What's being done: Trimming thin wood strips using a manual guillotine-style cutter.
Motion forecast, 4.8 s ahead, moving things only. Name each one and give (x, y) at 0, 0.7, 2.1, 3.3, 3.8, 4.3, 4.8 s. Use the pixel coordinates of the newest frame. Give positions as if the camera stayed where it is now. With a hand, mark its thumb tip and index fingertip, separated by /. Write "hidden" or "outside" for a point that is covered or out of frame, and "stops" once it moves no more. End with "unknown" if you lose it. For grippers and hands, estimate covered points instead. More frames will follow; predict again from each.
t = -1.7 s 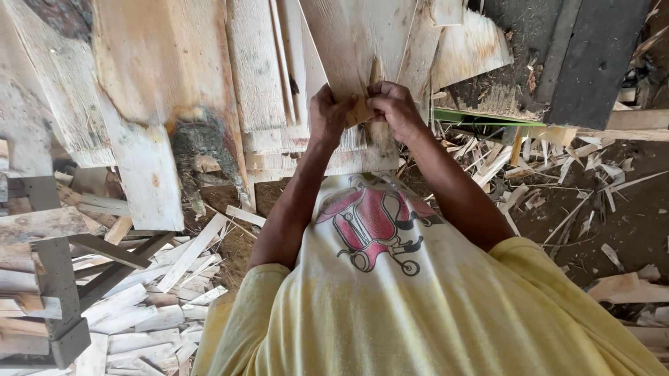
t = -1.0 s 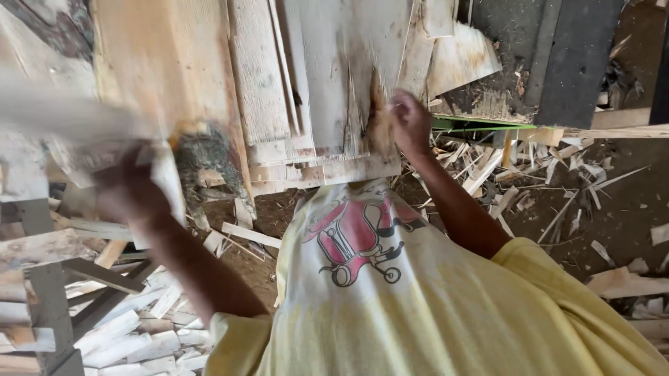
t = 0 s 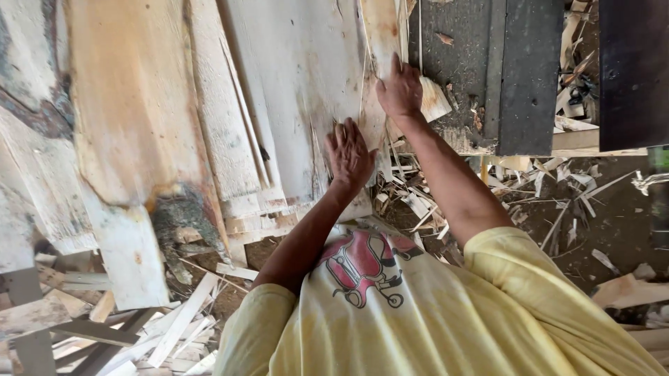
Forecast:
short pale veneer strip with a knot: (385, 33) (438, 36) (475, 125) (512, 60) (519, 85) (557, 54) (556, 57)
green cutter blade arm with black handle: (634, 75) (634, 75) (634, 75) outside (605, 85) (621, 79) (633, 89)
left hand: (376, 151)/(350, 121) (365, 115)/(356, 102) (408, 160)/(410, 146) (458, 47)/(458, 49) (474, 106)/(472, 104) (531, 90)/(524, 95) (534, 84)/(528, 90)
right hand: (380, 82)/(399, 51) (453, 92)/(450, 81) (445, 183)/(443, 168) outside (602, 201)/(606, 180) (614, 204)/(630, 175) (634, 199)/(642, 182)

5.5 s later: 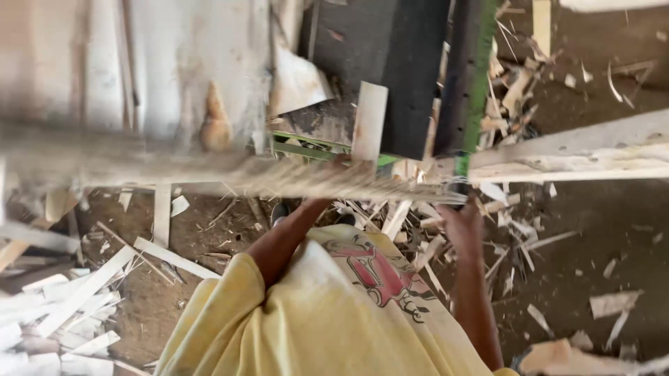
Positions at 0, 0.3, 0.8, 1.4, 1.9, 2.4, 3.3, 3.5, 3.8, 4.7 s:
short pale veneer strip with a knot: (369, 123) (313, 145) (77, 188) outside outside stops
green cutter blade arm with black handle: (468, 78) (460, 33) hidden hidden hidden hidden hidden hidden hidden hidden
long orange veneer sheet with dark bark patch: (42, 63) (42, 63) (42, 63) (42, 63) (41, 51) outside (151, 66) (123, 65) (119, 47) (97, 27)
pointed yellowish veneer piece: outside outside outside outside outside outside (6, 202) (17, 174) stops
long thin dark bark strip: hidden hidden hidden hidden hidden hidden (0, 32) (0, 32) outside outside
left hand: (354, 170)/(352, 160) (299, 184)/(302, 173) (105, 235)/(110, 219) outside (27, 217)/outside outside (13, 190)/outside (71, 105)/(39, 82) (109, 67)/(76, 46) outside
right hand: (439, 204)/(455, 192) (497, 199)/(472, 188) (282, 202)/(282, 199) (153, 185)/(154, 172) (114, 189)/(128, 171) (97, 165)/(125, 163) (212, 163)/(233, 158) (149, 135)/(174, 107) (156, 139)/(179, 112) (168, 142)/(184, 119)

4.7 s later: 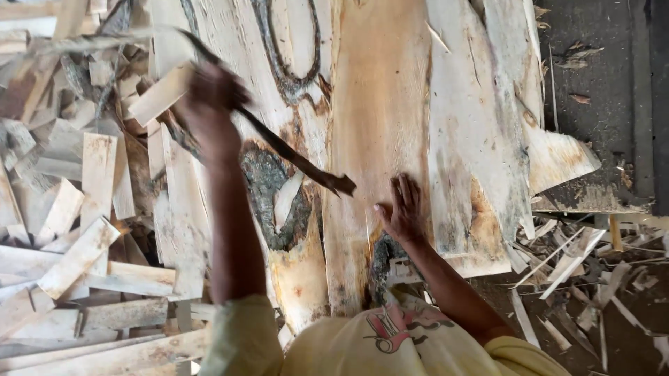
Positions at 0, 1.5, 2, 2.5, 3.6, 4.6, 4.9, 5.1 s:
long orange veneer sheet with dark bark patch: (382, 110) (382, 110) (382, 110) (382, 110) (382, 110) (382, 110) (382, 110) (338, 155)
pointed yellowish veneer piece: (298, 277) (298, 277) (298, 277) (298, 277) (298, 277) (267, 264) (258, 267) (259, 264)
short grey-brown bark strip: (183, 138) (183, 138) (183, 138) (176, 128) (301, 160) hidden hidden hidden
left hand: (212, 71)/(223, 71) (278, 189)/(251, 178) (255, 174)/(232, 179) (235, 146)/(207, 146) (327, 239)/(313, 227) (256, 238)/(256, 231) (246, 239)/(247, 236) (236, 243)/(238, 237)
right hand: (376, 203)/(394, 179) (631, 92)/(649, 77) (338, 200)/(342, 173) (343, 200)/(349, 173) (334, 205)/(340, 181) (310, 239)/(307, 210) (304, 251)/(297, 216) (307, 247)/(304, 216)

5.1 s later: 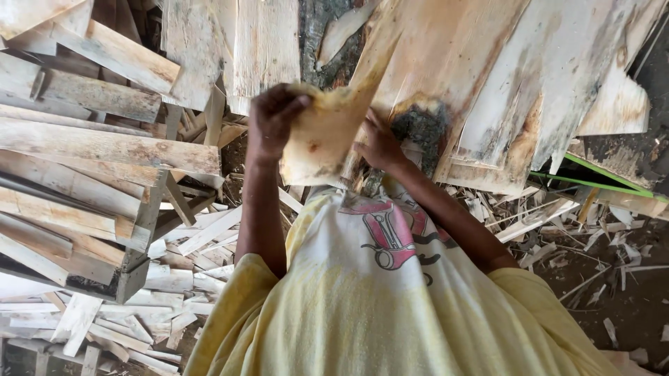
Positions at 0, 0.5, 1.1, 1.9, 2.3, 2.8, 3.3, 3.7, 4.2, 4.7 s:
long orange veneer sheet with dark bark patch: (444, 47) (458, 29) (456, 62) (660, 115) outside (667, 71) outside outside outside (654, 33)
pointed yellowish veneer piece: (326, 131) (249, 81) (235, 53) stops
mottled reddish bark strip: hidden hidden hidden hidden hidden hidden hidden outside (665, 97) hidden
left hand: (304, 98)/(309, 92) (307, 136)/(295, 129) (346, 193)/(344, 186) (436, 201)/(433, 193) (461, 150)/(461, 137) (485, 122)/(478, 115) (452, 124)/(440, 123) (440, 122)/(432, 116) (466, 112)/(449, 114) (479, 96)/(468, 92)
right hand: (350, 142)/(359, 108) (406, 150)/(433, 132) (428, 180)/(453, 170) (567, 175)/(576, 162) (557, 174)/(571, 167) (630, 166)/(660, 159) outside outside (644, 140)/(641, 145) unknown

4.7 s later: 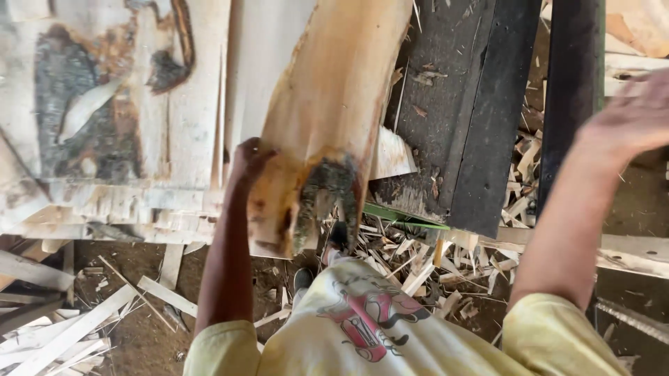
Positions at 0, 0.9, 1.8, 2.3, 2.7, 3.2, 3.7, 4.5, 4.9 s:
green cutter blade arm with black handle: (575, 73) (575, 73) (575, 73) (575, 73) (575, 73) (553, 145) (589, 148) (594, 153) (593, 154)
long orange veneer sheet with dark bark patch: (334, 84) (262, 94) (213, 118) (261, 93) (402, 115) (461, 146) (487, 145) (491, 141) (509, 143)
left hand: (276, 149)/(269, 147) (147, 182)/(167, 149) (132, 226)/(150, 204) (156, 237)/(173, 219) (275, 254)/(277, 221) (357, 279)/(360, 246) (394, 263)/(397, 232) (396, 253)/(402, 223) (404, 269)/(408, 233)

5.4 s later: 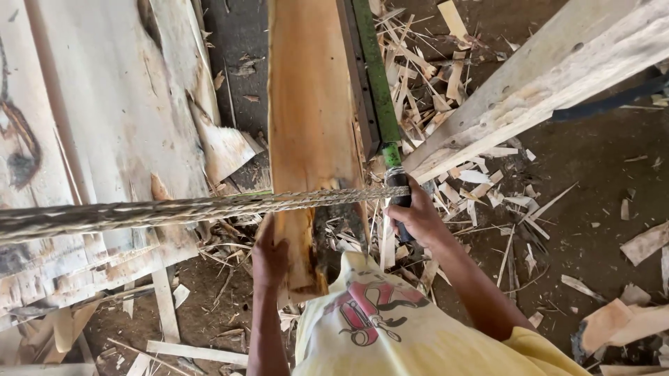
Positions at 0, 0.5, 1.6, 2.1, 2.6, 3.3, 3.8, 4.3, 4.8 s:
green cutter blade arm with black handle: (369, 75) (365, 72) (363, 69) (362, 76) (362, 75) (383, 80) (370, 100) (383, 93) (354, 112)
long orange veneer sheet with dark bark patch: (311, 110) (318, 111) (289, 110) (294, 109) (295, 108) (315, 98) (316, 113) (317, 107) (305, 105)
left hand: (279, 242)/(270, 213) (306, 246)/(299, 221) (279, 235)/(273, 224) (283, 220)/(269, 204) (282, 223)/(267, 206) (287, 225)/(281, 218) (293, 242)/(282, 231) (291, 206)/(269, 190) (328, 151)/(306, 139)
right hand: (386, 211)/(389, 179) (384, 211)/(385, 179) (376, 219)/(383, 183) (373, 217)/(383, 184) (372, 216)/(381, 188) (394, 206)/(401, 182) (382, 211)/(388, 194) (382, 202)/(391, 184) (371, 189)/(378, 184)

